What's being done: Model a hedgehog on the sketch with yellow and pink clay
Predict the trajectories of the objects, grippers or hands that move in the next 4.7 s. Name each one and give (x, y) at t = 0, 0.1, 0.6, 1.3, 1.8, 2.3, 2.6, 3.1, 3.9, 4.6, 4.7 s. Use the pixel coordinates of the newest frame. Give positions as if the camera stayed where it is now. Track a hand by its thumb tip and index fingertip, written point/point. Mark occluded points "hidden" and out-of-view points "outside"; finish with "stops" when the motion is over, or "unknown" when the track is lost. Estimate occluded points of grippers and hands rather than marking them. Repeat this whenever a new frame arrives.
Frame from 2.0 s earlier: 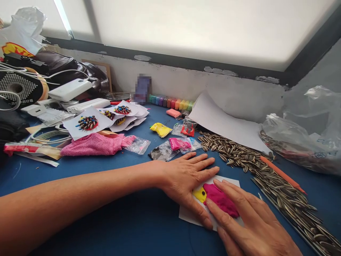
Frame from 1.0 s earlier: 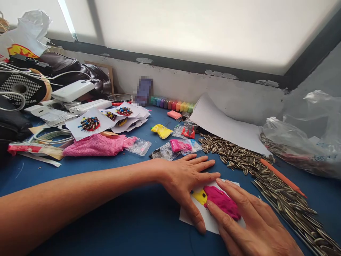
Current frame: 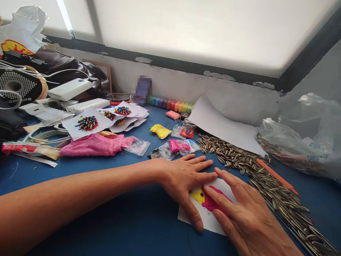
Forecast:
left hand: (202, 229)/(220, 174) (201, 229)/(220, 174) (205, 176)/(216, 166) (204, 175)/(204, 175) (207, 173)/(206, 176) (206, 173)/(206, 176) (208, 173)/(210, 176) (204, 181)/(218, 184) stops
right hand: (219, 207)/(207, 187) (228, 202)/(217, 182) (243, 198)/(233, 193) (230, 195)/(212, 187) (230, 198)/(210, 188) (237, 198)/(213, 188) (246, 199)/(222, 190) (246, 203)/(220, 191) (257, 212)/(225, 192) (263, 225)/(225, 197) (261, 223)/(224, 196)

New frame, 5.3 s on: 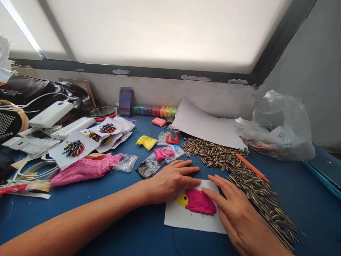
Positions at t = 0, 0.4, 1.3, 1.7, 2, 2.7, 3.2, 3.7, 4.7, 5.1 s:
left hand: (187, 185)/(200, 184) (188, 184)/(201, 182) (194, 231)/(210, 187) stops
right hand: (221, 202)/(202, 191) (231, 204)/(209, 194) (236, 218)/(214, 200) (233, 216)/(212, 199) (233, 218)/(211, 200) (237, 227)/(213, 207) (235, 231)/(209, 211) (232, 231)/(214, 207) (203, 228)/(199, 201) (197, 230)/(195, 201)

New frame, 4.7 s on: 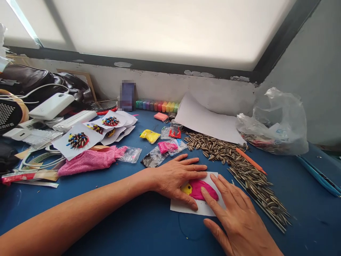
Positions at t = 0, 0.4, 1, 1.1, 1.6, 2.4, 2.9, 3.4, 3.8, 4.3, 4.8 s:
left hand: (198, 213)/(212, 175) (198, 210)/(209, 171) (198, 211)/(209, 171) (198, 211)/(210, 171) (194, 212)/(210, 175) (192, 213)/(210, 175) (192, 211)/(210, 175) (191, 210)/(209, 175) (192, 213)/(210, 176) stops
right hand: (206, 213)/(202, 190) (201, 215)/(199, 190) (197, 211)/(196, 186) (197, 210)/(196, 185) (200, 212)/(195, 189) (202, 217)/(195, 199) (201, 216)/(192, 199) (194, 212)/(189, 195) (199, 213)/(194, 196) (197, 213)/(189, 194) (197, 211)/(193, 189)

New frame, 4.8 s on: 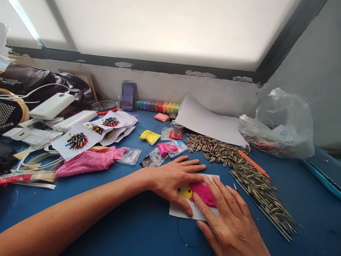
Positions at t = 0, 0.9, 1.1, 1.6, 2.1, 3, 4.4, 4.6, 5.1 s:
right hand: (197, 217)/(193, 194) (210, 223)/(206, 202) (212, 222)/(206, 200) (219, 224)/(213, 207) (215, 226)/(209, 205) (209, 219)/(207, 195) (197, 212)/(199, 189) (196, 211)/(199, 189) (197, 209)/(196, 186)

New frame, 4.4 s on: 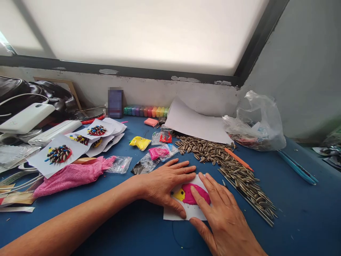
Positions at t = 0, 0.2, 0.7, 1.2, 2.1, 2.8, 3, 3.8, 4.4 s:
left hand: (187, 224)/(202, 175) (187, 224)/(203, 175) (187, 224)/(202, 175) (187, 223)/(202, 174) (187, 223)/(201, 176) (187, 219)/(193, 174) (187, 220)/(193, 174) (186, 219)/(195, 179) (186, 220)/(195, 180)
right hand: (190, 211)/(191, 188) (189, 210)/(190, 188) (190, 208)/(188, 186) (192, 208)/(189, 186) (191, 206)/(187, 186) (190, 201)/(187, 185) (191, 200)/(187, 184) (190, 205)/(186, 188) (198, 201)/(195, 185)

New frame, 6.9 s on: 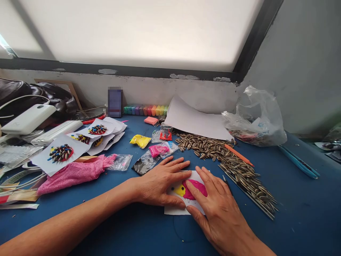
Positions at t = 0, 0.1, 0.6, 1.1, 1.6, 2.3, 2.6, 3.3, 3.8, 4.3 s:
right hand: (189, 201)/(186, 183) (188, 200)/(186, 182) (189, 200)/(188, 183) (194, 204)/(190, 184) (206, 209)/(201, 187) (210, 217)/(203, 194) (208, 218)/(201, 198) (206, 224)/(198, 199) (210, 229)/(203, 202) (211, 226)/(204, 198)

